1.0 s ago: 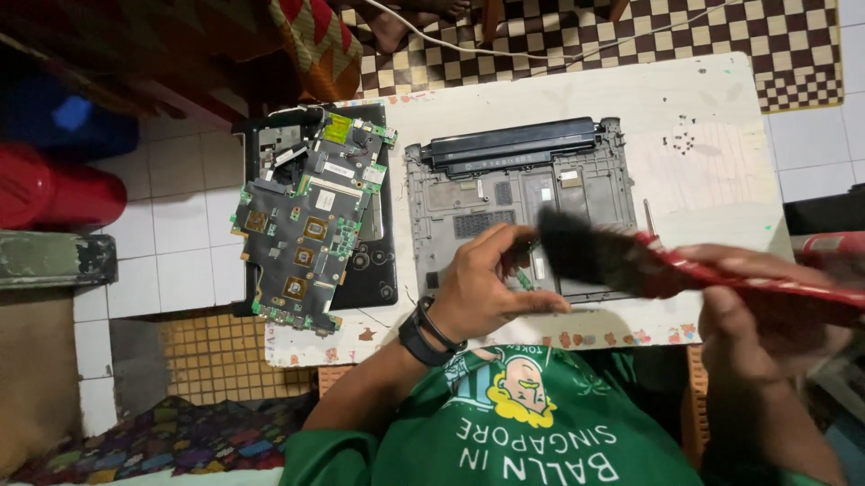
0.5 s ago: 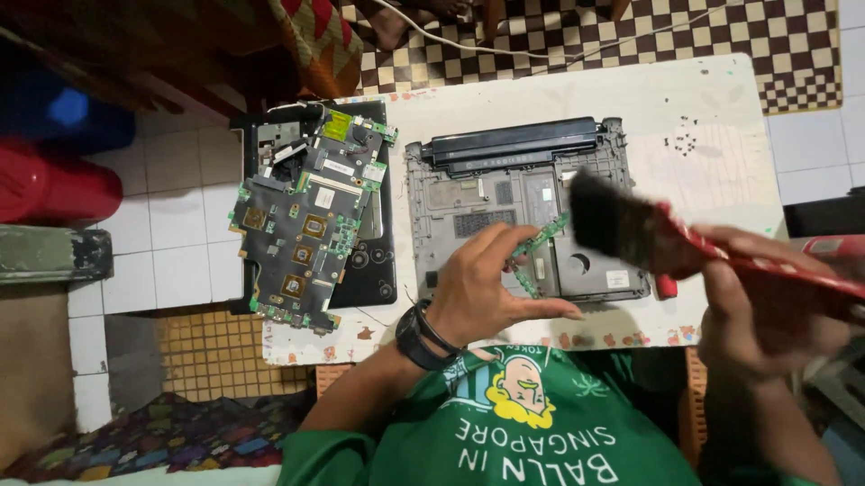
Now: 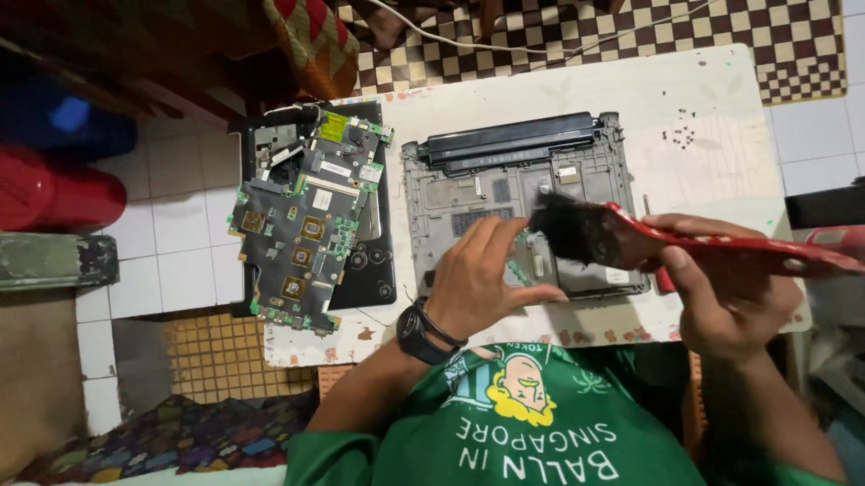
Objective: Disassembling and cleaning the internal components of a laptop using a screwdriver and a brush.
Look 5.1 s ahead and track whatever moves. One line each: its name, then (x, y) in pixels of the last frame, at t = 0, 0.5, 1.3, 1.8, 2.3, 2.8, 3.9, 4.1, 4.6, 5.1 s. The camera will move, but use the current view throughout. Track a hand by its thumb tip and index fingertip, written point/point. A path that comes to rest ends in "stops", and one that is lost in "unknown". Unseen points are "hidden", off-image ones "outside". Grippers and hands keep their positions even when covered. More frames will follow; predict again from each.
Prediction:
red-handled paintbrush: (655, 243) (645, 248) (633, 215) (633, 235) (670, 214) (667, 207) (655, 206) stops
small green circuit board: (520, 257) (512, 241) (510, 233) (519, 219) (520, 198) (282, 171) (254, 205) (248, 203) (280, 194) (299, 207)
left hand: (564, 298)/(524, 222) (554, 275)/(522, 193) (554, 268)/(524, 181) (552, 265)/(525, 189) (496, 193)/(535, 202) (336, 195)/(285, 167) (288, 195)/(251, 170) (280, 189)/(240, 165) (314, 207)/(273, 174) (341, 225)/(288, 188)
right hand: (670, 246)/(681, 226) (685, 260)/(706, 243) (653, 224)/(667, 201) (663, 249)/(668, 222) (696, 216)/(721, 203) (719, 228)/(728, 197) (705, 225)/(702, 194) stops

